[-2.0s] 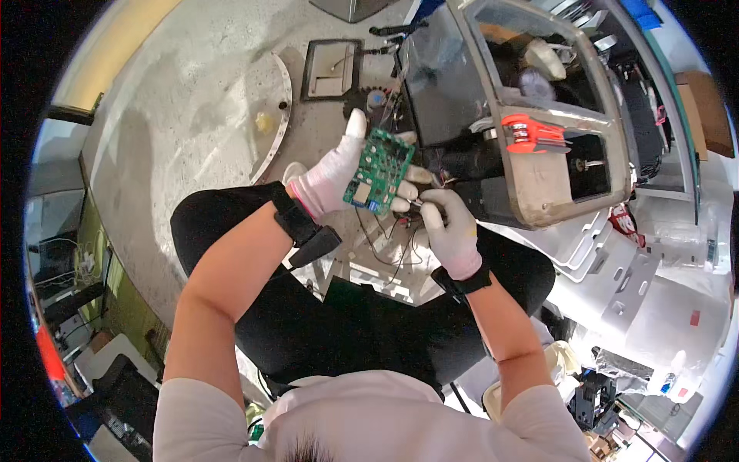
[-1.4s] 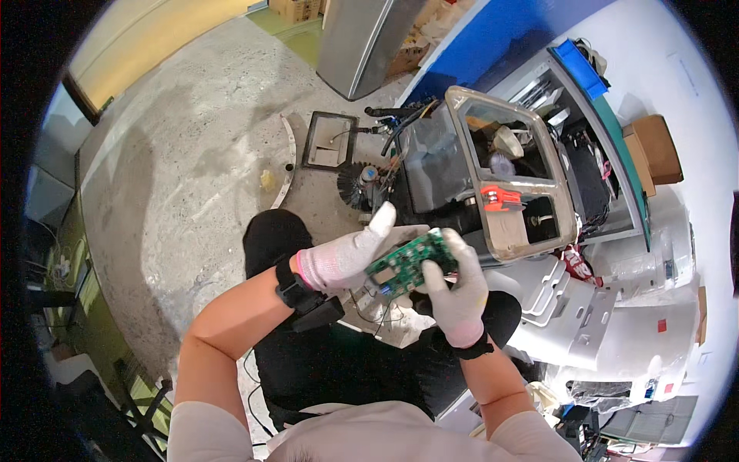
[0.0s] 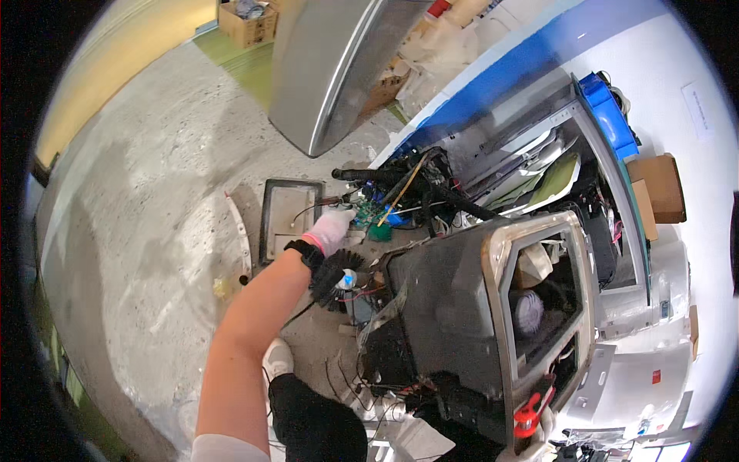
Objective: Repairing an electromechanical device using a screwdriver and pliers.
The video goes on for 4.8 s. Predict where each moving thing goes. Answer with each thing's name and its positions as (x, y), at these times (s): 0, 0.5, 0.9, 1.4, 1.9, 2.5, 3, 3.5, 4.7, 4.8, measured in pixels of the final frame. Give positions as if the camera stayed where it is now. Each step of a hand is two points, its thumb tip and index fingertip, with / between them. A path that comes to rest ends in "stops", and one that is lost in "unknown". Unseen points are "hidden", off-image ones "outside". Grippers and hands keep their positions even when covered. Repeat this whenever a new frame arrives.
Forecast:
red and black folding hex key set: (533, 408) (533, 408) (533, 408) (533, 408) (533, 408) (533, 408) (533, 408) (533, 408) (528, 391) (526, 392)
left hand: (354, 210)/(358, 217) (383, 202)/(375, 199) (256, 276)/(260, 278) outside outside/(493, 438) (330, 357)/(341, 352) (340, 356)/(348, 343) (340, 353)/(349, 345) (339, 350)/(350, 338) (340, 350)/(352, 338)
right hand: (531, 423)/(533, 419) (523, 403)/(524, 393) (520, 424)/(519, 417) (525, 423)/(522, 410) (525, 421)/(523, 411) (528, 423)/(523, 409) (532, 422)/(523, 408) (533, 422)/(524, 407) (499, 407)/(528, 373) (503, 406)/(525, 374)

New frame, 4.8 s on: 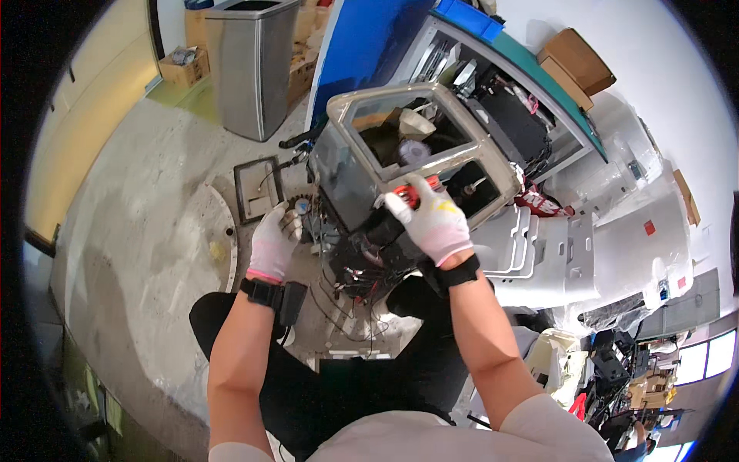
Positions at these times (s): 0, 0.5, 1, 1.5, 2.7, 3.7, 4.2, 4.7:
red and black folding hex key set: (413, 192) (391, 267) (373, 305) (372, 291) (375, 279) (369, 288) (377, 287) (365, 294)
left hand: (277, 210)/(286, 204) (371, 249)/(398, 252) (389, 305)/(382, 303) (382, 300)/(370, 289) (384, 283)/(368, 275) (383, 262)/(380, 286) (385, 285)/(369, 293) (380, 287)/(358, 291)
right hand: (389, 201)/(411, 181) (377, 300)/(388, 273) (401, 288)/(398, 287) (394, 265)/(381, 271) (401, 260)/(382, 259) (394, 265)/(369, 268) (396, 255)/(376, 263) (386, 263)/(373, 271)

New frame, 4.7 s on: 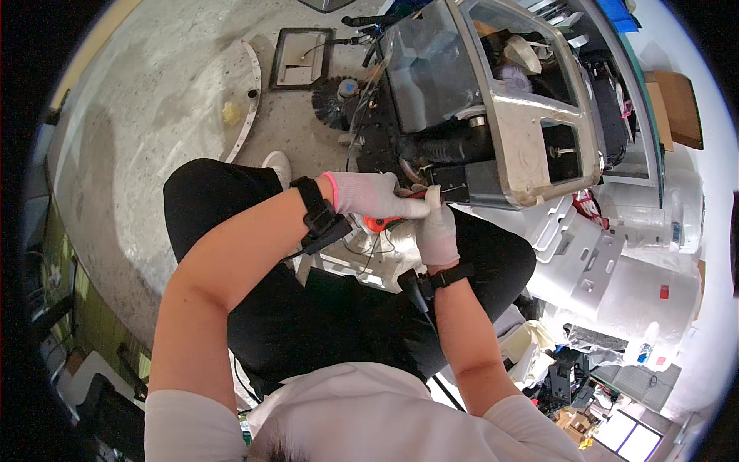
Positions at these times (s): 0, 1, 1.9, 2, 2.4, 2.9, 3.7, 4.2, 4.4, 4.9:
red and black folding hex key set: (395, 214) (405, 207) (398, 206) (400, 202) (399, 209) (395, 206) (399, 199) (399, 208) (397, 204) (400, 194)
left hand: (418, 214)/(386, 207) (420, 210)/(398, 219) (412, 195)/(409, 209) (413, 194)/(405, 204) (418, 217)/(390, 210) (424, 187)/(400, 218) (411, 184)/(392, 204) (421, 192)/(400, 216) (423, 179)/(387, 206) (414, 183)/(396, 203)
right hand: (435, 189)/(411, 190) (439, 183)/(413, 176) (433, 191)/(418, 170) (436, 193)/(421, 168) (427, 188)/(413, 187) (436, 186)/(410, 173) (428, 191)/(415, 172) (434, 188)/(415, 175) (429, 188)/(411, 177) (442, 185)/(415, 181)

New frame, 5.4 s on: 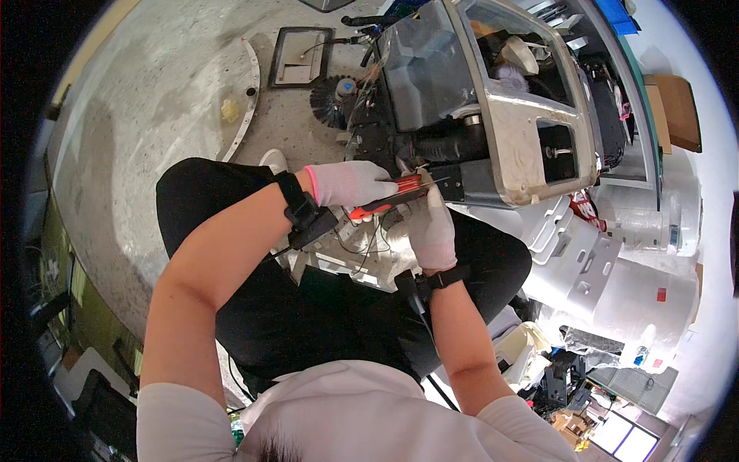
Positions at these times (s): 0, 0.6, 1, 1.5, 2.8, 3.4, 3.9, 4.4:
red and black folding hex key set: (391, 196) (400, 200) (410, 195) (395, 200) (400, 202) (399, 205) (398, 203) (396, 212)
left hand: (398, 190)/(379, 193) (407, 194)/(393, 190) (412, 213)/(389, 195) (409, 187)/(398, 199) (413, 187)/(401, 190) (419, 192)/(406, 205) (416, 184)/(410, 200) (415, 195)/(405, 212)
right hand: (436, 184)/(417, 171) (448, 187)/(433, 177) (448, 186)/(435, 177) (443, 185)/(418, 172) (448, 189)/(437, 168) (455, 191)/(441, 171) (461, 191)/(444, 169) (443, 197)/(443, 174)

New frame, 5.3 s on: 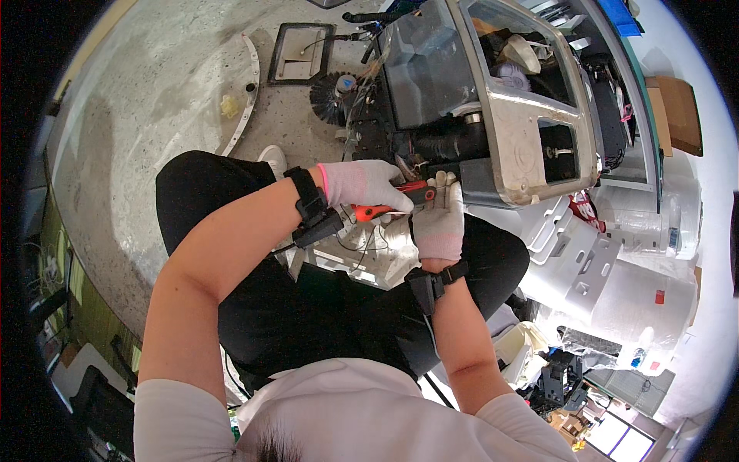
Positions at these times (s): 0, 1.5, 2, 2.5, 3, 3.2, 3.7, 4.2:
red and black folding hex key set: (397, 201) (377, 192) (380, 191) (364, 193) (348, 185) (355, 186) stops
left hand: (412, 211)/(393, 198) (392, 196)/(379, 194) (399, 193)/(388, 192) (382, 191)/(372, 195) (363, 178)/(358, 186) (368, 181)/(364, 187) stops
right hand: (460, 187)/(448, 173) (452, 184)/(442, 171) (440, 176)/(430, 164) (437, 176)/(427, 163) (441, 180)/(429, 170) (441, 187)/(432, 177) (441, 184)/(435, 173) (443, 183)/(438, 173)

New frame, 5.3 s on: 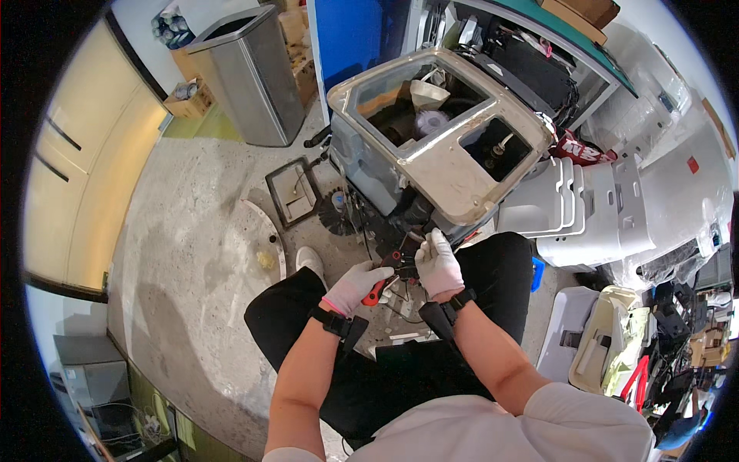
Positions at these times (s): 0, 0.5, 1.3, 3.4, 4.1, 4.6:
red and black folding hex key set: (383, 280) (394, 282) (403, 267) (407, 264) (394, 272) (394, 262)
left hand: (392, 269)/(389, 276) (403, 276)/(399, 278) (412, 274)/(403, 270) (415, 277)/(394, 262) (407, 262)/(409, 270) (408, 268)/(396, 268)
right hand: (439, 233)/(435, 234) (429, 253)/(421, 254) (426, 247)/(417, 248) (424, 249)/(417, 250) (414, 258)/(402, 268) (408, 254)/(400, 260)

